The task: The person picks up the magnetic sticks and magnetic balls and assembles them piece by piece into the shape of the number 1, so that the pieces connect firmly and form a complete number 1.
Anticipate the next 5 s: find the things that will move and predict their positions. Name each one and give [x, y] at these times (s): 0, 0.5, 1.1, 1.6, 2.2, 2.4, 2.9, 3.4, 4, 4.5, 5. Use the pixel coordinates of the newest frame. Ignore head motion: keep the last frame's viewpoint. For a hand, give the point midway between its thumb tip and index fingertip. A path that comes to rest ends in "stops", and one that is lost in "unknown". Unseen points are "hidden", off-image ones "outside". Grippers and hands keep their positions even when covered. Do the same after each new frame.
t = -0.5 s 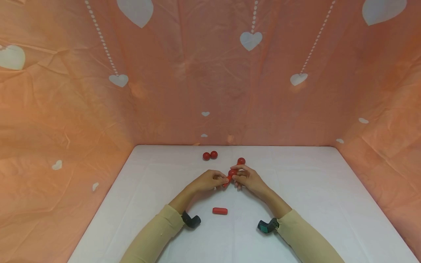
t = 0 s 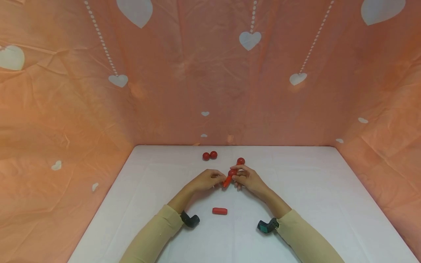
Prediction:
red magnetic ball: [206, 156] [206, 156] [206, 156] [206, 156] [206, 156] [206, 156] [205, 157] [204, 159] [209, 165] [210, 170] [213, 176]
left hand: [223, 180] [214, 171] [204, 160] [202, 156] [204, 156] [204, 157] [203, 158] [202, 161] [205, 165] [208, 171] [210, 178]

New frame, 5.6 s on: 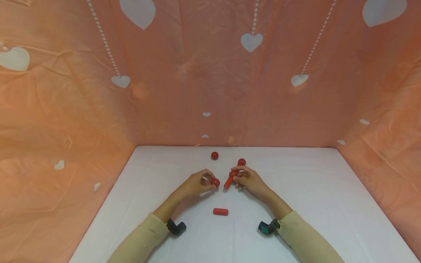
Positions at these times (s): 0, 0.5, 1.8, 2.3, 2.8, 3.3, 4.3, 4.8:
red magnetic ball: [215, 183] [217, 187] [221, 191] stops
left hand: [213, 185] [213, 190] [218, 193] [220, 192] [219, 192] [217, 192] [218, 203] [220, 209]

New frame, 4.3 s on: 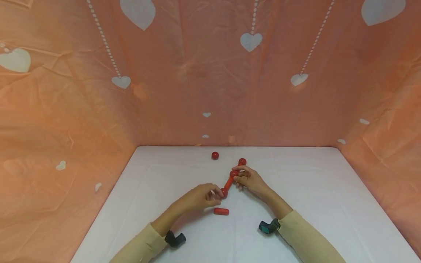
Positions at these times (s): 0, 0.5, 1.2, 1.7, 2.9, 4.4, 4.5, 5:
red magnetic stick: [221, 211] [221, 211] [222, 212] [222, 212] [216, 202] stops
left hand: [219, 202] [221, 209] [222, 215] [223, 214] [217, 206] stops

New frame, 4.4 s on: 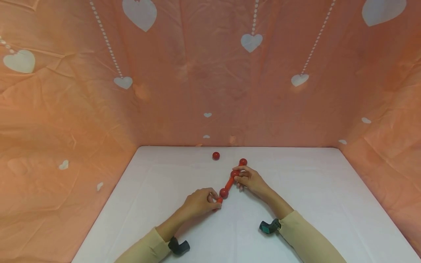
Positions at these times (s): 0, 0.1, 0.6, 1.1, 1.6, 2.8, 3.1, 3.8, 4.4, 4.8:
left hand: [217, 204] [218, 203] [218, 203] [218, 203] [217, 203] [215, 183] [215, 176] [212, 164] [213, 158] [213, 158]

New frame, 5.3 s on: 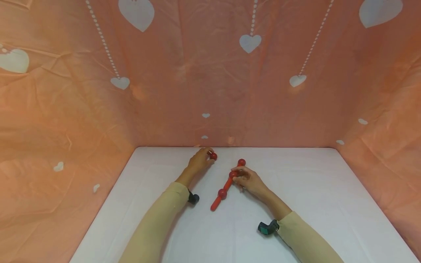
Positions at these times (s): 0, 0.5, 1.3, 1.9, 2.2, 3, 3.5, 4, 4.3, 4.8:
red magnetic ball: [214, 156] [213, 158] [209, 163] [209, 170] [208, 172] [204, 179] [203, 183] [202, 189] [201, 194] [199, 199]
left hand: [211, 158] [211, 159] [207, 164] [207, 171] [206, 173] [202, 180] [201, 185] [199, 191] [198, 196] [196, 202]
right hand: [230, 175] [230, 175] [229, 177] [229, 177] [229, 177] [229, 177] [230, 177] [229, 178] [223, 182] [215, 192]

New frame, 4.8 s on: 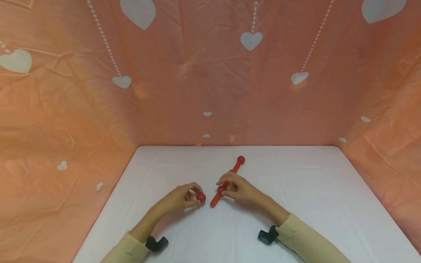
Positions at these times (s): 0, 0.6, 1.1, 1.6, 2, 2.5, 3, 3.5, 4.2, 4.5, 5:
red magnetic ball: [201, 197] [203, 204] [203, 205] [204, 207] [206, 209] [207, 209] [208, 209] [209, 209] [210, 209] [211, 210] [214, 212]
left hand: [198, 200] [201, 205] [201, 206] [202, 208] [203, 210] [205, 211] [206, 211] [206, 211] [205, 211] [207, 211] [211, 214]

